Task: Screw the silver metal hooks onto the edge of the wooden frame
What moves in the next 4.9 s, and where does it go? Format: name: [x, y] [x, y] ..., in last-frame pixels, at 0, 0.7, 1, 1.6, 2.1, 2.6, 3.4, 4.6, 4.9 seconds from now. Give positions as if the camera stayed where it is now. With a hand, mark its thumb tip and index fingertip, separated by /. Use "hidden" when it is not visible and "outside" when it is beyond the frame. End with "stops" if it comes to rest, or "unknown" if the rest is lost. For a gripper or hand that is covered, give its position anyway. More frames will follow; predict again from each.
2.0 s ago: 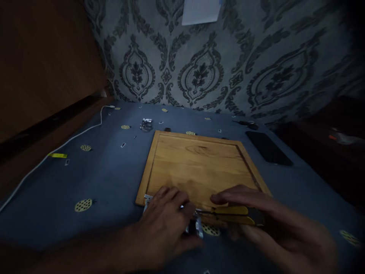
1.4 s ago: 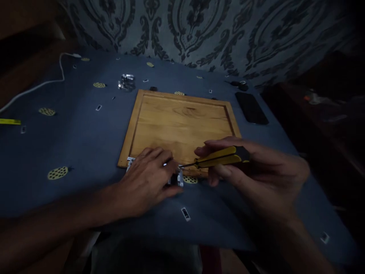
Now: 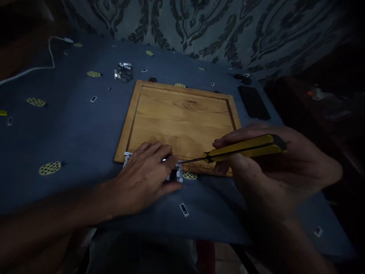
yellow and black screwdriver: [235, 151] [227, 162] [223, 172] [221, 163] [222, 161] [223, 159] [224, 157] stops
right hand: [216, 150]/[229, 141] [202, 164]/[213, 154] [199, 178]/[201, 166] [199, 168]/[201, 154] [199, 159]/[207, 157] unknown

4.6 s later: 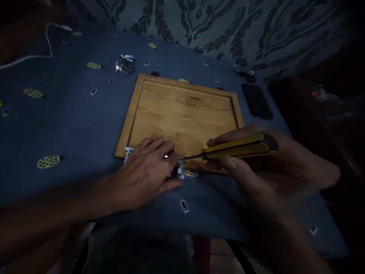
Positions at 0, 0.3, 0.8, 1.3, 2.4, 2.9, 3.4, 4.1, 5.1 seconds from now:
left hand: [180, 180]/[176, 163] [179, 181]/[176, 163] [179, 181]/[175, 163] [179, 181]/[175, 163] [179, 181]/[175, 163] [180, 181]/[175, 164] [180, 181]/[176, 162] [182, 184]/[177, 161] [129, 173]/[130, 141]
right hand: [207, 151]/[216, 148] [203, 154]/[210, 151] [204, 153]/[207, 152] [205, 157]/[208, 166] [204, 156]/[205, 158] [210, 155]/[206, 150] [213, 151]/[216, 146] [207, 155]/[208, 152] unknown

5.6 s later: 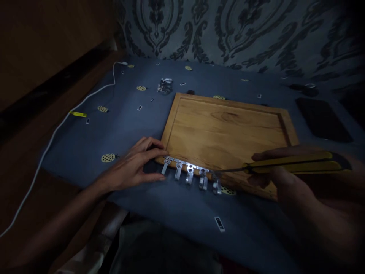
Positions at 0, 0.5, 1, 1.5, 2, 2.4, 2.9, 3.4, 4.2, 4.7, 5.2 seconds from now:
yellow and black screwdriver: [284, 164] [236, 156] [195, 149] [192, 149] [184, 149] [184, 146] [184, 138] [172, 134] [180, 139] [170, 137] [165, 134]
left hand: [165, 178]/[171, 155] [168, 179]/[171, 157] [167, 179]/[174, 156] [168, 179]/[173, 157] [168, 179]/[171, 160] [170, 168]/[171, 143] [203, 149]/[202, 137] [189, 138]/[181, 139] [192, 154]/[186, 146] [180, 152]/[180, 141] [172, 148]/[179, 138]

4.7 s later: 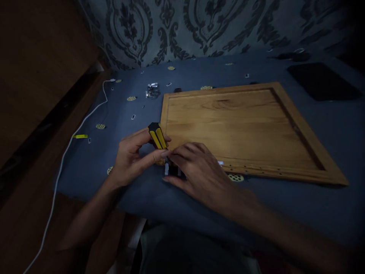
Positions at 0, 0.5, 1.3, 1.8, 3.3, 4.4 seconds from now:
yellow and black screwdriver: [159, 140] [155, 138] [160, 141] [161, 139] [149, 136] [150, 136]
left hand: [171, 151]/[170, 141] [164, 150]/[168, 139] [171, 159]/[163, 121] [172, 149]/[170, 121] [159, 143]/[148, 116] [158, 144]/[151, 116]
right hand: [163, 178]/[167, 161] [163, 177]/[166, 161] [163, 177]/[166, 163] [163, 177]/[167, 164] [175, 190]/[163, 185] [172, 188]/[162, 175]

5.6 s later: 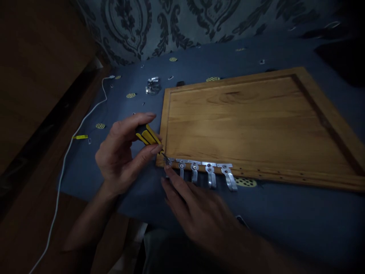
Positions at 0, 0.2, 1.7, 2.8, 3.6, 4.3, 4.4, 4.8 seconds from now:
yellow and black screwdriver: [151, 139] [152, 138] [155, 140] [142, 140] [152, 144] [159, 148] [158, 146] [157, 142]
left hand: [163, 148]/[153, 116] [162, 146]/[159, 116] [164, 148]/[160, 118] [151, 145]/[137, 117] [163, 152]/[152, 126] [175, 163]/[173, 130] [173, 155]/[172, 126] [164, 147]/[156, 119]

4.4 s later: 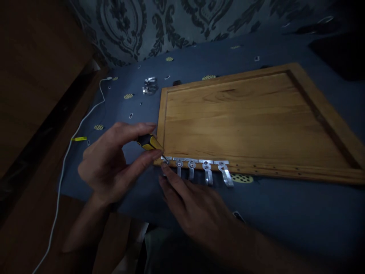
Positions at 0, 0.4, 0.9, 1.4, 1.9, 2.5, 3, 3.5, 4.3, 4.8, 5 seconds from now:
yellow and black screwdriver: [151, 144] [151, 141] [150, 139] [151, 137] [152, 137] [152, 138] [143, 138] [144, 138] [150, 141] [135, 144] [138, 145]
left hand: [168, 153]/[162, 124] [159, 146]/[147, 118] [157, 146]/[144, 118] [155, 147]/[146, 116] [158, 147]/[156, 116] [158, 145]/[161, 114] [147, 138]/[143, 112] [149, 144]/[141, 116] [156, 148]/[157, 120] [139, 147]/[129, 118] [143, 151]/[133, 122]

